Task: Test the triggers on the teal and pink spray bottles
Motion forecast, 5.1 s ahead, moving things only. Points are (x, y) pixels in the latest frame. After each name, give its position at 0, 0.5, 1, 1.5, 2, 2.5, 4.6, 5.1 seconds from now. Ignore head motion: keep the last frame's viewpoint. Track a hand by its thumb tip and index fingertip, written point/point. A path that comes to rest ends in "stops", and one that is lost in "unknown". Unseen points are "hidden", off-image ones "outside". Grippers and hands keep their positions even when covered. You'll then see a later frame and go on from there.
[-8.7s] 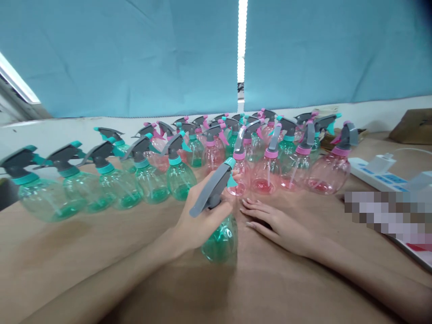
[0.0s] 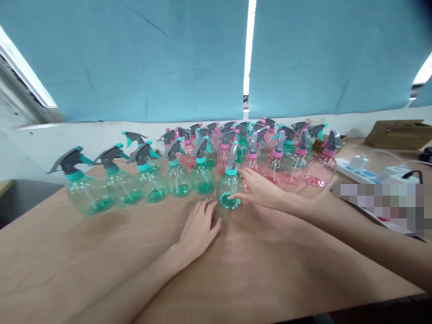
teal spray bottle: (230, 181) (228, 172) (227, 168) (226, 166) stops
right hand: (230, 196)/(231, 175) (229, 184)/(235, 172) (228, 181)/(234, 168) (227, 180)/(232, 166) (249, 170)/(247, 163) (248, 166)/(257, 151) (284, 202)/(279, 196) (272, 204)/(267, 197)

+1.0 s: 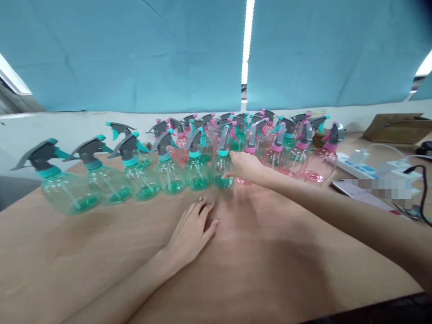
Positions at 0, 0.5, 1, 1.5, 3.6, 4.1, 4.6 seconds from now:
pink spray bottle: (250, 155) (250, 155) (250, 155) (249, 158) hidden hidden (272, 189)
right hand: (224, 177)/(230, 163) (223, 175)/(229, 160) (247, 164)/(244, 158) (246, 161)/(255, 144) (283, 198)/(277, 192) (270, 201)/(265, 193) (269, 205)/(259, 191)

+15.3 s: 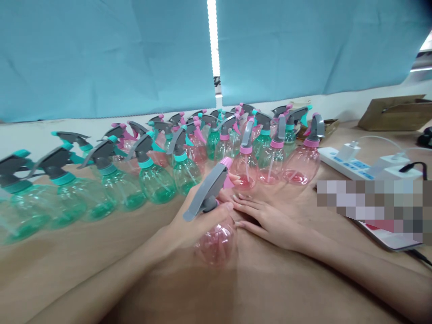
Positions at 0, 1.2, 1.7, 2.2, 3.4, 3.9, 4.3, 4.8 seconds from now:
pink spray bottle: (213, 219) (214, 219) (215, 220) (217, 220) (216, 219) (217, 218) (218, 218) (221, 213)
left hand: (232, 204)/(231, 194) (233, 201)/(234, 204) unknown
right hand: (238, 226)/(230, 205) (238, 227)/(231, 205) (238, 226)/(231, 204) (238, 227)/(230, 204) (238, 227)/(230, 205) (238, 227)/(230, 205) (242, 232)/(231, 208) (226, 261)/(228, 196)

